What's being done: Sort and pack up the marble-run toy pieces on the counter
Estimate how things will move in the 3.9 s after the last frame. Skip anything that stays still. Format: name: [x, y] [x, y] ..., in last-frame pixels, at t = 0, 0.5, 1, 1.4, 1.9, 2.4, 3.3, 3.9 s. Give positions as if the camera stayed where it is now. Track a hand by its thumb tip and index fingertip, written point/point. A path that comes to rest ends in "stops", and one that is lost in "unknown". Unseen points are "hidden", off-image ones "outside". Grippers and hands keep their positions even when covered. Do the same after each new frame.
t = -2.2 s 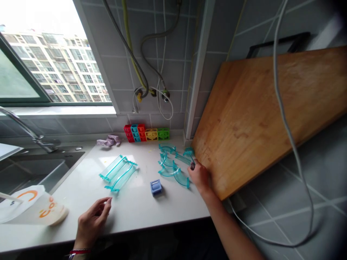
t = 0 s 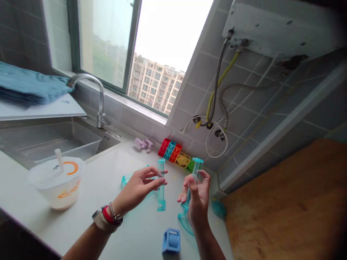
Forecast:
straight clear teal track piece: [161, 185] [151, 192] [156, 190] [157, 185] [163, 176] [164, 181] [161, 185] [163, 188]
straight clear teal track piece: [194, 181] [175, 186] [174, 187] [174, 184] [178, 176] [173, 179] [171, 186] [172, 188]
left hand: [164, 179]/[159, 182] [157, 183]/[154, 187] [162, 182]/[159, 184] [164, 184]/[161, 182] [166, 182]/[165, 175] [166, 187]/[166, 180] [167, 184]/[167, 176] [170, 181]/[167, 178]
right hand: [189, 179]/[194, 175] [174, 177]/[173, 175] [172, 180]/[171, 180] [172, 180]/[172, 178] [177, 180]/[177, 171] [171, 186]/[172, 174] [170, 187]/[168, 174] [172, 183]/[168, 176]

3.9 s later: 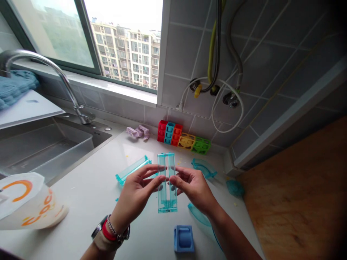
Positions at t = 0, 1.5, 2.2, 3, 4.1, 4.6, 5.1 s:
straight clear teal track piece: [162, 183] [164, 183] [161, 182] [159, 198] [164, 199] [163, 194] [160, 202]
straight clear teal track piece: [172, 183] [176, 180] [172, 180] [167, 191] [170, 199] [169, 195] [166, 203]
left hand: [166, 178]/[164, 171] [168, 180]/[166, 177] [166, 182]/[163, 175] [153, 180]/[156, 170] [154, 180]/[154, 163] [151, 192]/[152, 176] [142, 198]/[140, 177]
right hand: [169, 179]/[166, 168] [173, 176]/[170, 169] [170, 182]/[166, 169] [173, 176]/[169, 172] [178, 176]/[174, 173] [177, 173]/[176, 172] [175, 180]/[174, 180]

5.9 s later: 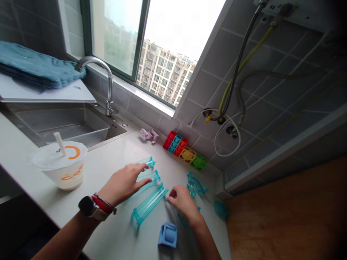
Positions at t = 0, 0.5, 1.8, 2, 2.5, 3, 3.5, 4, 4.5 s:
wavy clear teal track piece: [145, 183] [145, 183] [147, 171] [161, 167] [166, 162] stops
left hand: [149, 179]/[149, 171] [140, 165]/[141, 166] [128, 160]/[131, 159] [128, 162]/[131, 162] [131, 172]/[131, 161] [122, 174]/[127, 161] [125, 176]/[125, 163] [126, 176]/[125, 163] [141, 223]/[140, 206]
right hand: [169, 198]/[169, 199] [166, 190]/[166, 195] [157, 176]/[156, 166] [166, 172]/[165, 162] [167, 165]/[169, 160] [167, 162]/[169, 157] [168, 160]/[167, 155] [171, 160]/[167, 149] [148, 204]/[144, 192]

